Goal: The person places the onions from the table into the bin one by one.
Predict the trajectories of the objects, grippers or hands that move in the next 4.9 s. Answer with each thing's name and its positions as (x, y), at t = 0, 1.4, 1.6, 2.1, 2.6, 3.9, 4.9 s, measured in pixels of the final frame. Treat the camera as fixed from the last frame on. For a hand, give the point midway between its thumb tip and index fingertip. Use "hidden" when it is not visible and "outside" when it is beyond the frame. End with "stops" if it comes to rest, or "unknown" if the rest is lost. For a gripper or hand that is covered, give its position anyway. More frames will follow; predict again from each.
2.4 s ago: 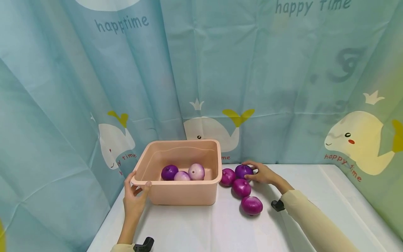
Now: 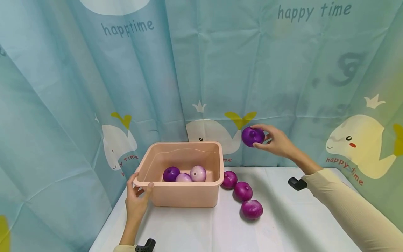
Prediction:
dark purple onion: (253, 137) (203, 146) (194, 150) (185, 154) (192, 161) (188, 169) (188, 169)
right hand: (253, 138) (201, 147) (192, 151) (182, 157) (181, 153) (230, 162) (250, 195)

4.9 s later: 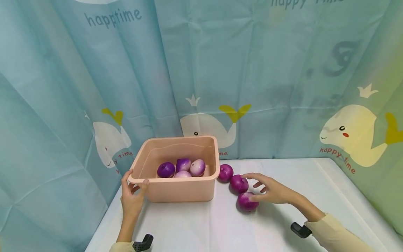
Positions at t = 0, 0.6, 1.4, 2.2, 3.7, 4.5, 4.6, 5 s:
magenta onion with pale streaks: (247, 202) (248, 201) (248, 201) (250, 188) (247, 137) (211, 136) (205, 136) (188, 141)
right hand: (246, 189) (247, 201) (247, 202) (248, 191) (244, 140) (207, 138) (202, 138) (185, 144)

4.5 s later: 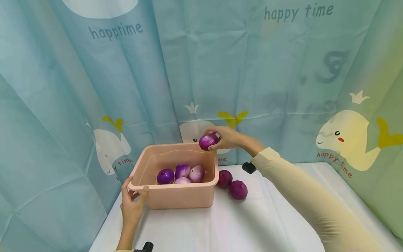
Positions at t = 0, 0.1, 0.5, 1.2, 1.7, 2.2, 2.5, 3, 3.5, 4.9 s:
magenta onion with pale streaks: (209, 141) (204, 142) (187, 146) (182, 152) hidden hidden hidden hidden hidden hidden
right hand: (206, 143) (201, 143) (184, 150) (178, 154) (178, 152) (200, 152) (217, 154) (231, 161) (232, 166) (236, 191)

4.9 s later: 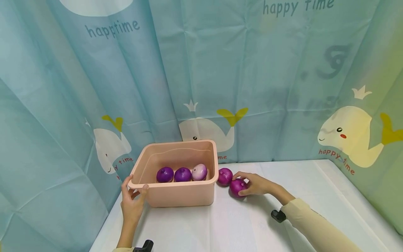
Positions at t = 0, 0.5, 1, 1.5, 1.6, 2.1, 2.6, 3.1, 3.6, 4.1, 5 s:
magenta onion: (238, 187) (238, 187) (239, 183) (242, 162) (242, 157) (237, 137) (236, 128) (217, 135) (190, 141) (184, 147) (191, 177)
right hand: (236, 189) (236, 189) (237, 187) (239, 165) (238, 160) (234, 139) (233, 130) (213, 136) (186, 144) (180, 150) (183, 147)

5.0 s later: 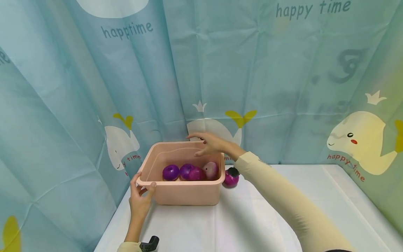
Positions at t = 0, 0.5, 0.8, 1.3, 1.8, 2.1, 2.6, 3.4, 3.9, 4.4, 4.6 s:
magenta onion: (231, 178) (231, 178) (231, 178) (231, 178) (231, 178) (231, 178) (231, 178) (230, 178) (230, 178) (235, 174) (240, 170)
right hand: (191, 147) (202, 145) (216, 146) (235, 147) (236, 149) (234, 154) (227, 167) (225, 178) (226, 179) (231, 177) (236, 172)

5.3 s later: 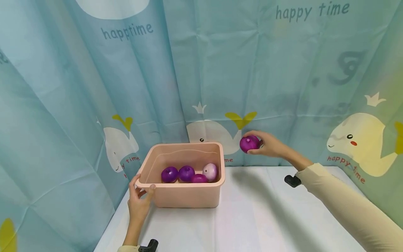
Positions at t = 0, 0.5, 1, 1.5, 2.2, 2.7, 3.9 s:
magenta onion: (249, 144) (248, 136) (247, 137) (235, 140) (198, 149) (197, 151) (199, 167)
right hand: (246, 147) (245, 138) (244, 139) (231, 142) (194, 152) (192, 154) (211, 151)

